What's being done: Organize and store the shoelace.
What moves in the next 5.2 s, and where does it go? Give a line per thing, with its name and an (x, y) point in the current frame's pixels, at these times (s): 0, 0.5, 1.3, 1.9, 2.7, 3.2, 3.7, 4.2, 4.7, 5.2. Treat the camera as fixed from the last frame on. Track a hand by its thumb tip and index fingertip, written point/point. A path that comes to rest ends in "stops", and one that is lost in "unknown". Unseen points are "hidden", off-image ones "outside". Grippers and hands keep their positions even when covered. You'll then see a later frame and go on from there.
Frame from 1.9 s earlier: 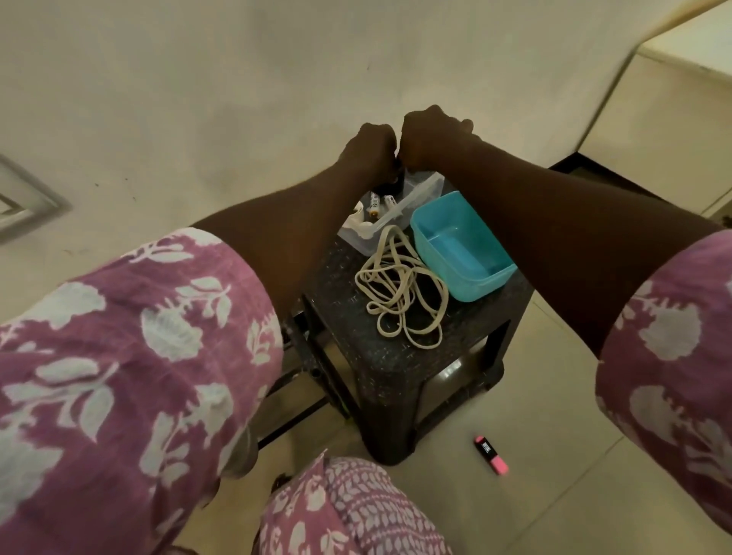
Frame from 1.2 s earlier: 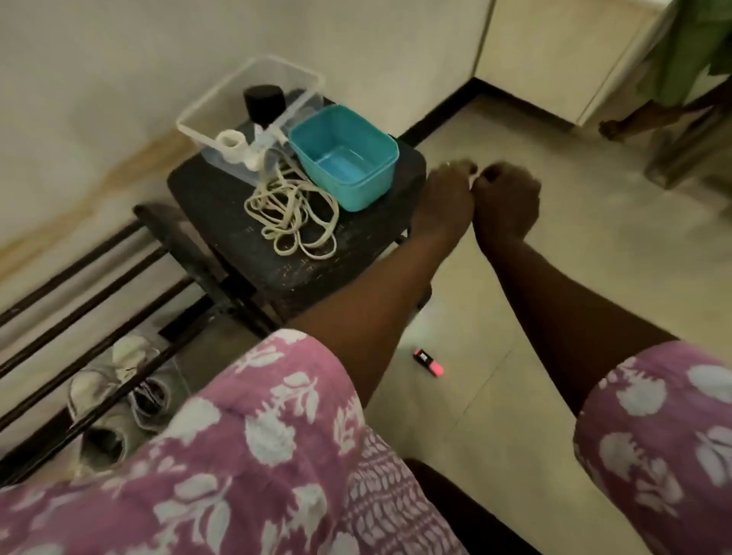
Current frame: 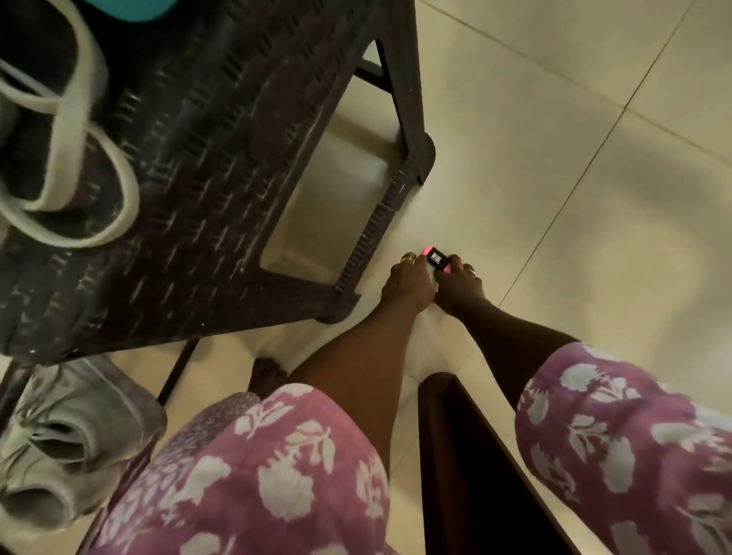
pink and black highlighter: (438, 260) (420, 272) (432, 261) hidden outside outside outside stops
left hand: (424, 282)/(421, 254) (406, 289)/(398, 264) (416, 316)/(391, 297) unknown
right hand: (431, 295)/(439, 274) (441, 287)/(421, 279) (489, 286)/(458, 277) unknown

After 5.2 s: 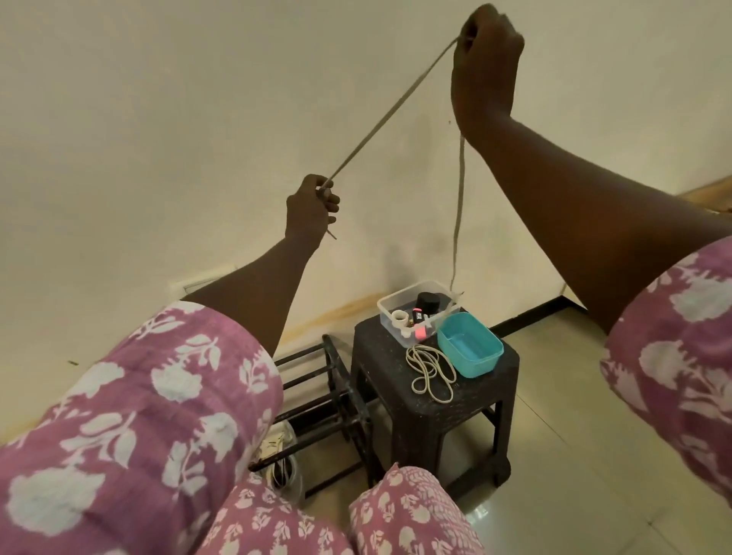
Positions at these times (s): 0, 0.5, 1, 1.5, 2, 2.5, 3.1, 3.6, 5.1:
white flat shoelace: (429, 72) (354, 152) (315, 269) (282, 305) (316, 266) (244, 243) (186, 217) (179, 232) (134, 199)
left hand: (318, 196)/(332, 191) (267, 279)/(276, 287) (233, 188)/(243, 178) (261, 174)/(272, 162) (267, 239)/(285, 234) (217, 203)/(239, 205) (180, 193)/(200, 195) (154, 179)/(156, 187) (92, 150)/(107, 154)
right hand: (487, 43)/(463, 35) (395, 121)/(384, 120) (335, 253)/(331, 253) (278, 243)/(269, 246) (264, 215)/(260, 208) (235, 204)/(225, 200) (184, 193)/(170, 194) (171, 180)/(163, 180) (132, 228)/(136, 238)

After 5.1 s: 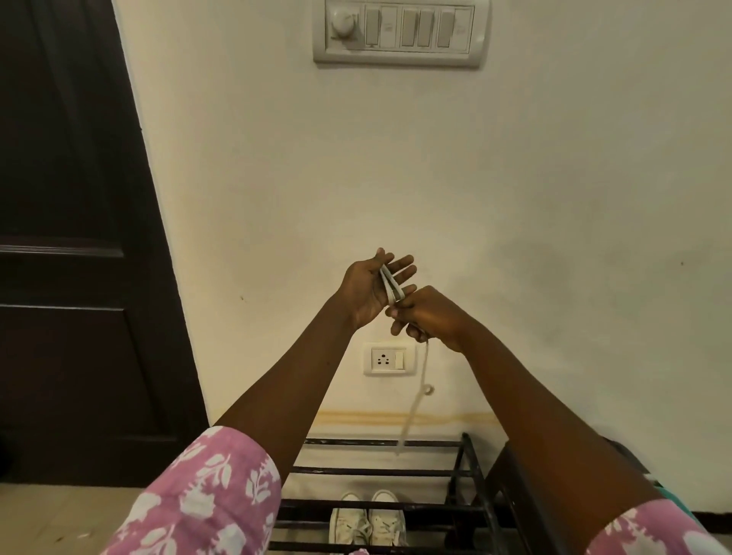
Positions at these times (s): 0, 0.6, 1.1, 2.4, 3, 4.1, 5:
white flat shoelace: (392, 287) (398, 328) (397, 299) (529, 407) (688, 516) (656, 528) (656, 528)
white flat shoelace: (595, 549) (595, 549) (595, 549) (595, 549) (595, 549) (595, 549) (594, 531)
left hand: (386, 252)/(396, 258) (416, 281)/(421, 316) (392, 266)/(405, 272) (525, 381)/(538, 384) (675, 478)/(665, 482) (652, 484)/(652, 473) (594, 542)/(580, 526)
right hand: (391, 312)/(389, 319) (421, 297)/(411, 290) (408, 328)/(402, 333) (527, 384)/(523, 389) (694, 519)/(711, 526) (688, 516)/(693, 516) (612, 552)/(615, 548)

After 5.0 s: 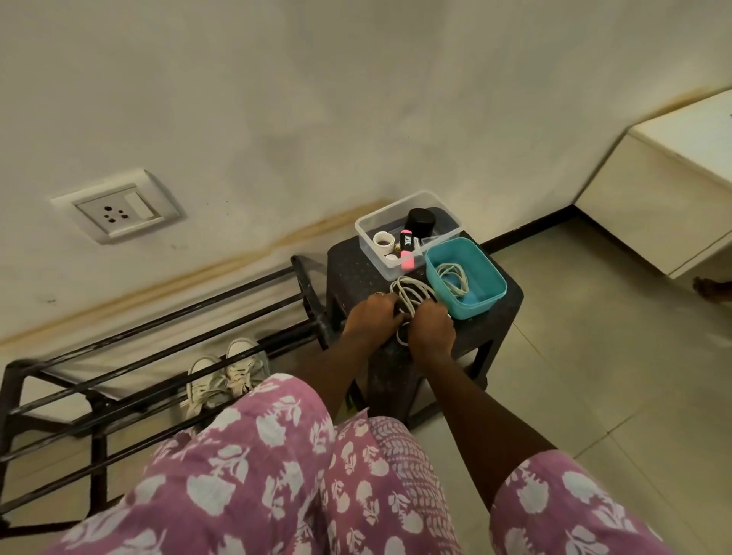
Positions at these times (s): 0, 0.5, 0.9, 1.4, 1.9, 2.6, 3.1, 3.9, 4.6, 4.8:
white flat shoelace: (409, 300) (395, 304) (361, 286) (281, 179) (88, 201) (39, 173) (20, 141) outside outside outside
left hand: (406, 312)/(396, 302) (394, 287)/(398, 267) (325, 227)/(343, 217) (171, 220)/(194, 213) outside/(23, 91) outside outside outside outside outside
right hand: (421, 314)/(424, 308) (408, 281)/(404, 284) (368, 207)/(371, 228) (258, 166)/(229, 152) (193, 205)/(196, 216) outside outside outside outside outside

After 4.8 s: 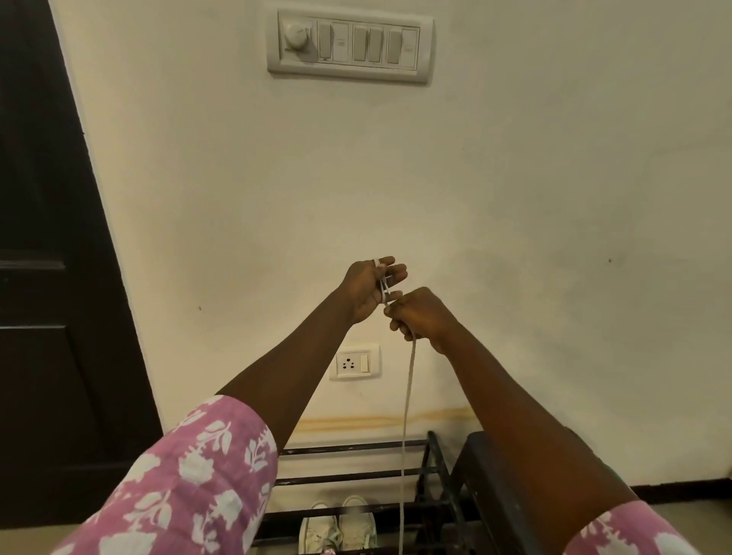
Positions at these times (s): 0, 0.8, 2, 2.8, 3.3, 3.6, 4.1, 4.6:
white flat shoelace: (390, 298) (398, 293) (399, 301) (412, 301) (389, 321) (400, 313) (392, 306) (404, 332)
left hand: (383, 268)/(398, 263) (402, 270)/(410, 267) (395, 264)/(406, 270) (410, 283)/(412, 285) (394, 275)/(415, 306) (407, 286)/(415, 314) (390, 265)/(402, 276) (418, 295)/(418, 321)
right hand: (388, 312)/(387, 318) (414, 292)/(406, 290) (403, 318)/(397, 322) (412, 297)/(411, 295) (409, 324)/(399, 326) (414, 287)/(412, 282) (402, 332)/(396, 336) (420, 308)/(411, 302)

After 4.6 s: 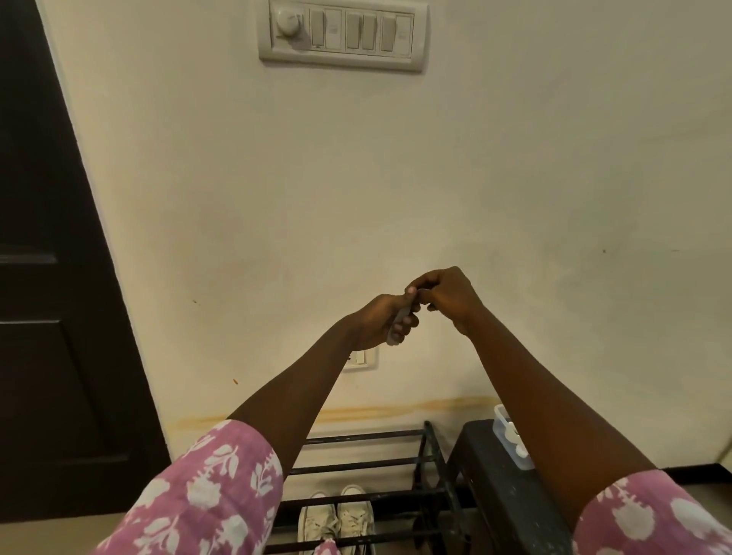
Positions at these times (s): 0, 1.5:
white flat shoelace: (399, 323) (612, 485)
left hand: (413, 287)/(413, 312) (597, 475)/(592, 475)
right hand: (415, 299)/(406, 293) (627, 482)/(634, 488)

